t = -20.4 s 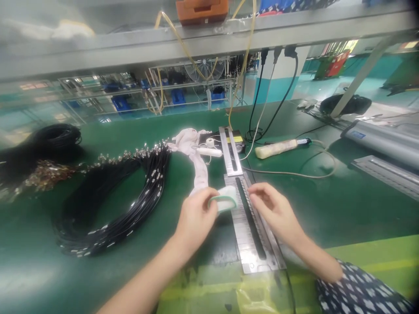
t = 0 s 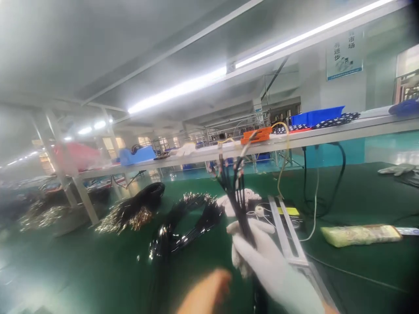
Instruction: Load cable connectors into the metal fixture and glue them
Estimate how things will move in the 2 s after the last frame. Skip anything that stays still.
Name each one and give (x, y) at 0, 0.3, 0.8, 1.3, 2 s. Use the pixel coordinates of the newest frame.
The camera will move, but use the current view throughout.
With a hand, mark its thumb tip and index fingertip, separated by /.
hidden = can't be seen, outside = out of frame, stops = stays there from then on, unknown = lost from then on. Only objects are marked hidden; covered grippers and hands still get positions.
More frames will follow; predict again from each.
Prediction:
bunch of black cables with metal connectors: (241, 214) (229, 230) (230, 225) (236, 240) (238, 227)
left hand: (236, 296)/(233, 255) (221, 214)/(222, 206) (219, 237)/(213, 208) (204, 230)/(205, 236) (224, 234)/(224, 246)
right hand: (230, 234)/(228, 233) (227, 257)/(226, 243) (232, 236)/(231, 237) (229, 255)/(233, 242) (237, 239)/(235, 240)

